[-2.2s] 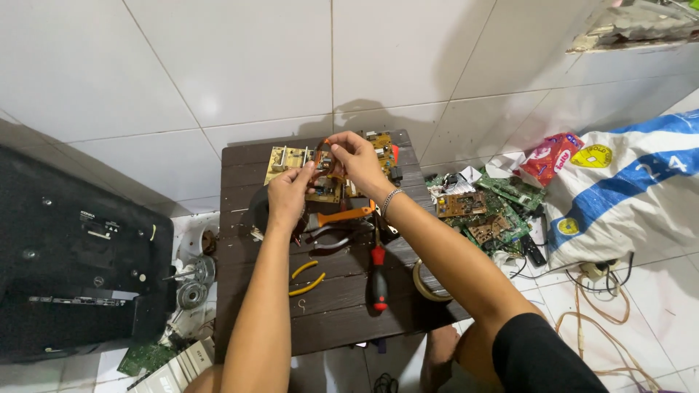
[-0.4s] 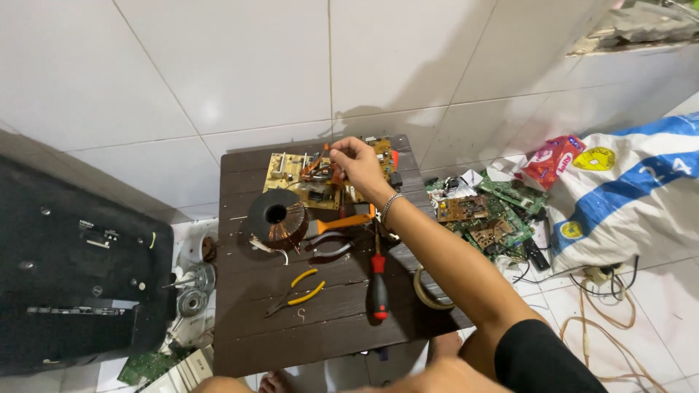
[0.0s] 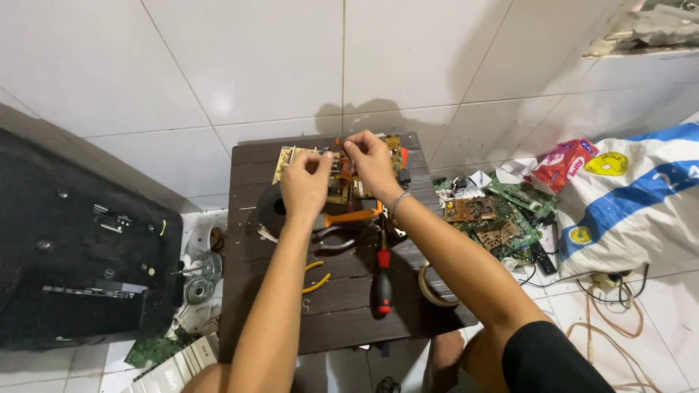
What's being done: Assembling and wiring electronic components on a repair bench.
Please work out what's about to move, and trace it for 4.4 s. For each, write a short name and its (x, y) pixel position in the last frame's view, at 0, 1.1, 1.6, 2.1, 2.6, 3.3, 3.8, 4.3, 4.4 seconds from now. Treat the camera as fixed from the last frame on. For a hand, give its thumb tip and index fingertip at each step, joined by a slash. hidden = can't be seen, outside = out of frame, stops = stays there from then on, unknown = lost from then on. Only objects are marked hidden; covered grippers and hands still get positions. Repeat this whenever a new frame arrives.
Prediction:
copper wire coil: (340, 156) (317, 159) (319, 155) (322, 155) (323, 148) (322, 146) (318, 145) (315, 151) (315, 152)
left hand: (332, 157)/(323, 158) (307, 149)/(314, 141) (330, 158)/(317, 138) (329, 159)/(312, 143) (327, 155)/(308, 139) (324, 152)/(318, 154) (325, 155)/(321, 153) (318, 155)/(316, 152) (318, 155)/(316, 153)
right hand: (346, 145)/(344, 144) (330, 165)/(327, 159) (336, 147)/(333, 147) (340, 144)/(338, 146) (340, 147)/(338, 148) (336, 148)/(334, 146) (336, 148)/(335, 147) (359, 137)/(358, 136) (358, 138)/(357, 135)

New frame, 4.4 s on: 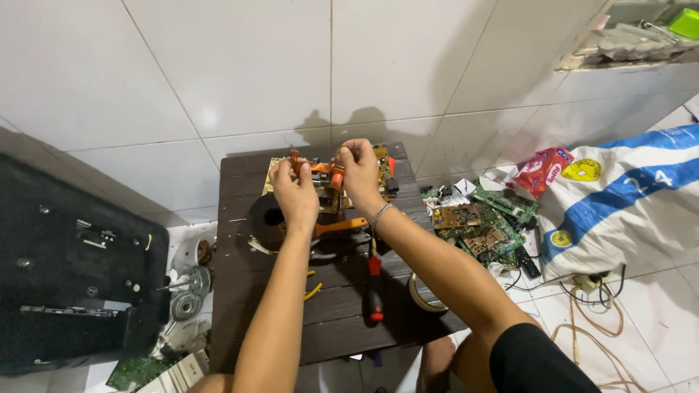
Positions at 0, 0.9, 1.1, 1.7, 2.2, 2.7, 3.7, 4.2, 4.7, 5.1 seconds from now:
left hand: (306, 167)/(304, 165) (326, 169)/(317, 160) (317, 172)/(313, 163) (306, 165)/(302, 153) (328, 165)/(309, 152) (316, 181)/(312, 162) (309, 156)/(306, 158) (302, 161)/(300, 162) (306, 159)/(305, 161) (315, 162)/(312, 158)
right hand: (345, 149)/(344, 147) (333, 153)/(333, 152) (337, 154)/(335, 153) (344, 146)/(342, 145) (325, 158)/(328, 181) (370, 132)/(370, 155) (329, 147)/(323, 151) (329, 149)/(325, 159) (338, 138)/(335, 149) (341, 149)/(338, 156)

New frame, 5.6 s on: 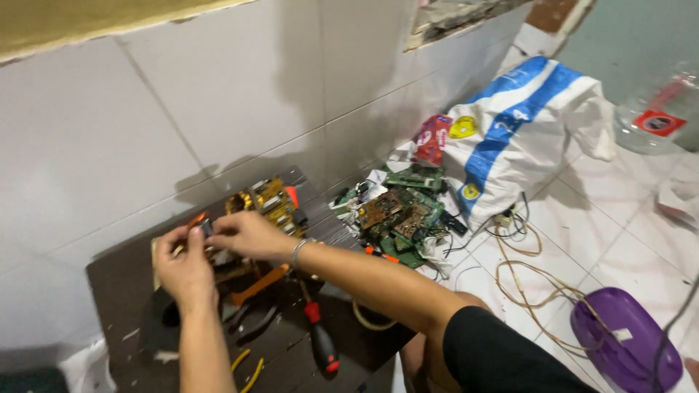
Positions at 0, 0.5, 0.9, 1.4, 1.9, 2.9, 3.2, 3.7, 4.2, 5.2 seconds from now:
copper wire coil: (194, 227) (173, 228) (168, 227) (171, 222) (178, 221) (200, 225) (179, 228) (169, 229) (165, 234) (181, 241)
left hand: (192, 231)/(183, 230) (164, 227)/(161, 229) (164, 228)/(162, 228) (165, 225)/(179, 223) (171, 227)/(186, 224) (187, 228)/(202, 229) (164, 235)/(182, 236) (166, 227)/(178, 235) (159, 223)/(175, 233) (203, 239)/(196, 248)
right hand: (213, 246)/(215, 246) (222, 249)/(230, 252) (226, 246)/(221, 242) (210, 240)/(203, 247) (212, 239)/(203, 244) (228, 208)/(228, 214) (248, 186)/(246, 194) (219, 202)/(204, 189) (198, 234)/(198, 226) (198, 219)/(218, 236)

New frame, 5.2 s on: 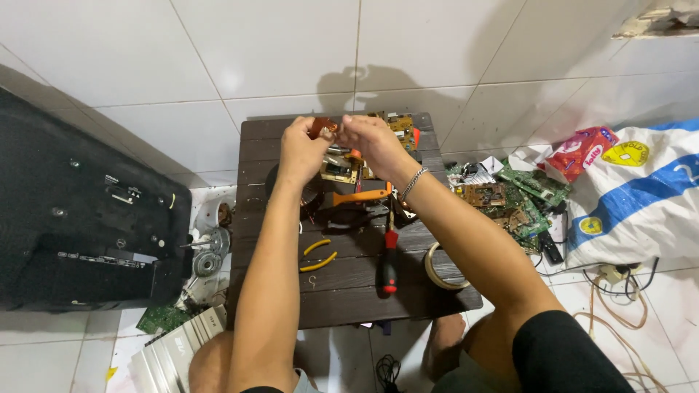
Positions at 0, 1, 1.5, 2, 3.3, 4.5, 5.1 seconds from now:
copper wire coil: (321, 128) (299, 122) (309, 123) (307, 125) (310, 124) stops
left hand: (335, 135)/(327, 141) (314, 107)/(317, 124) (325, 111)/(328, 128) (331, 118)/(327, 117) (323, 117)/(324, 122) (331, 119)/(329, 125) (333, 119)/(332, 124)
right hand: (345, 114)/(353, 137) (338, 122)/(333, 119) (340, 127)/(345, 124) (337, 132)/(340, 123) (346, 130)/(346, 125) (336, 132)/(346, 131) (336, 134)/(342, 130)

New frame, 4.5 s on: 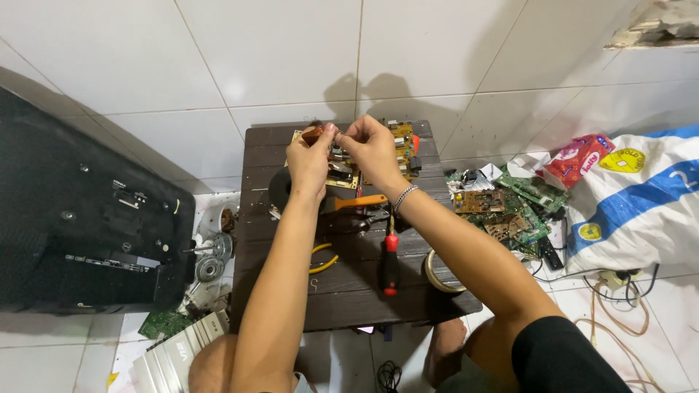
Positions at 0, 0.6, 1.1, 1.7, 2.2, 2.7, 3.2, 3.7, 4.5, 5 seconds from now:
copper wire coil: (315, 134) (317, 134) (315, 135) (299, 132) (317, 132) (277, 121) (296, 120) (313, 123) (275, 121) (312, 123)
left hand: (333, 125)/(331, 132) (336, 126)/(334, 131) (335, 122)/(333, 128) (316, 124)/(315, 126) (332, 127)/(330, 128) (289, 111)/(290, 116) (312, 114)/(310, 110) (328, 118)/(326, 114) (286, 108)/(287, 103) (322, 114)/(328, 112)
right hand: (338, 139)/(348, 137) (338, 140)/(344, 136) (343, 133)/(342, 131) (340, 138)/(334, 130) (350, 134)/(350, 127) (338, 149)/(339, 148) (345, 121)/(337, 118) (346, 127)/(346, 126) (388, 129)/(380, 120) (351, 126)/(346, 118)

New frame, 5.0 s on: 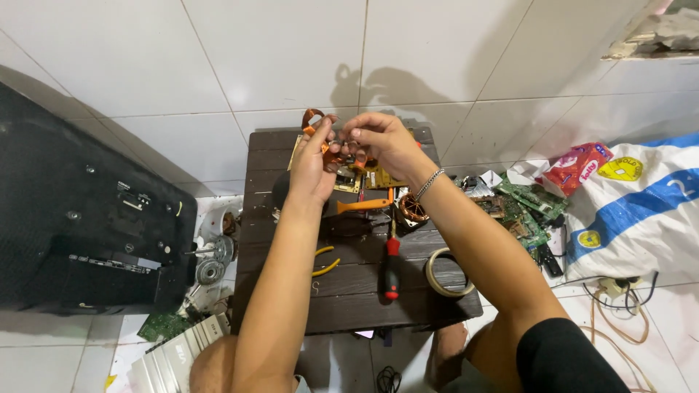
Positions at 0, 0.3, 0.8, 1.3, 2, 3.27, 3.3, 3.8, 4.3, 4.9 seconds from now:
copper wire coil: (316, 129) (314, 129) (304, 124) (239, 126) (300, 125) (313, 132) (314, 132) (332, 138) (332, 139) (320, 135)
left hand: (326, 120)/(331, 118) (323, 119)/(329, 117) (319, 116)/(314, 116) (251, 111)/(250, 112) (315, 112)/(316, 113) (339, 133)/(338, 130) (340, 132)/(339, 129) (351, 144)/(349, 139) (350, 136)/(348, 139) (335, 123)/(338, 128)
right hand: (354, 132)/(349, 123) (358, 127)/(356, 126) (379, 113)/(384, 121) (426, 87)/(427, 78) (352, 126)/(350, 126) (353, 122)/(350, 127) (354, 122)/(352, 127) (359, 113)/(359, 129) (354, 124)/(352, 131) (351, 129)/(352, 135)

